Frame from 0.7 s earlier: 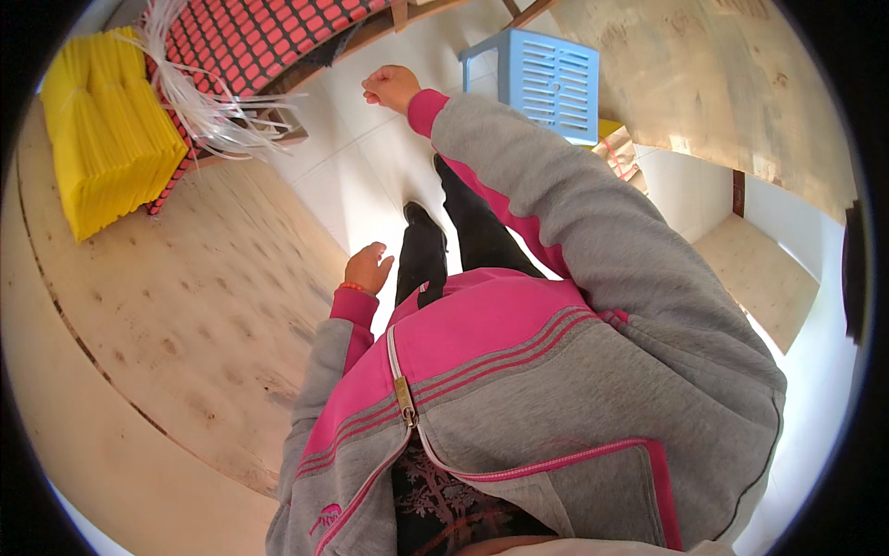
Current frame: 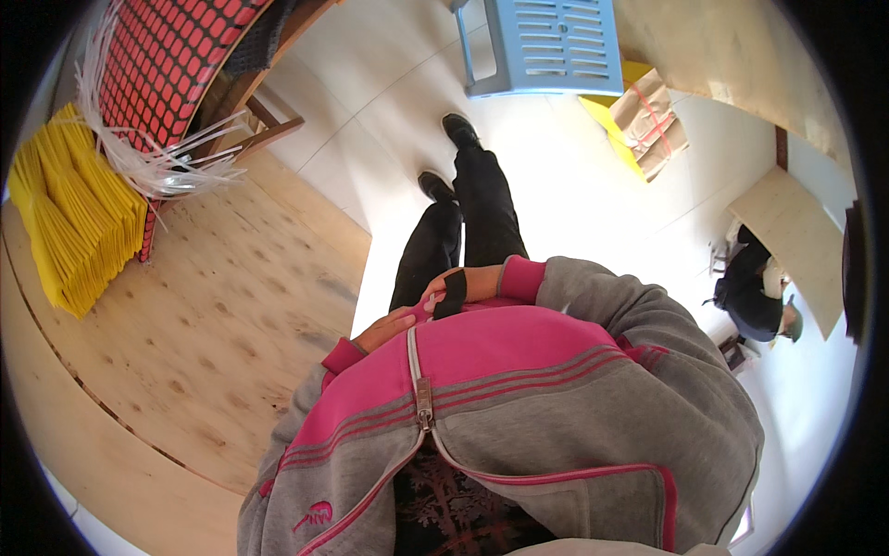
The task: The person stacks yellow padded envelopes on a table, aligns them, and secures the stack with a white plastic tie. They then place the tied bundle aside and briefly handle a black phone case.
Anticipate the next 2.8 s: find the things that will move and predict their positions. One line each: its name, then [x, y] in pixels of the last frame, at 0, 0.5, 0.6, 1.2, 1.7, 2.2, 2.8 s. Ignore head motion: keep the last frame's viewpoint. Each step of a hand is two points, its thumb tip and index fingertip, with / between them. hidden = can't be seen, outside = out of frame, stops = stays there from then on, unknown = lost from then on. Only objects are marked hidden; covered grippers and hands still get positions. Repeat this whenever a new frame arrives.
left hand: [414, 315]/[426, 311] [366, 242]/[357, 226] [307, 169]/[290, 151] [217, 118]/[200, 119] [229, 126]/[215, 127] [351, 233]/[348, 212] unknown
right hand: [429, 308]/[424, 308] [441, 284]/[445, 292] [444, 275]/[448, 284] [470, 245]/[467, 255] [471, 232]/[470, 241] [445, 133]/[435, 153] unknown

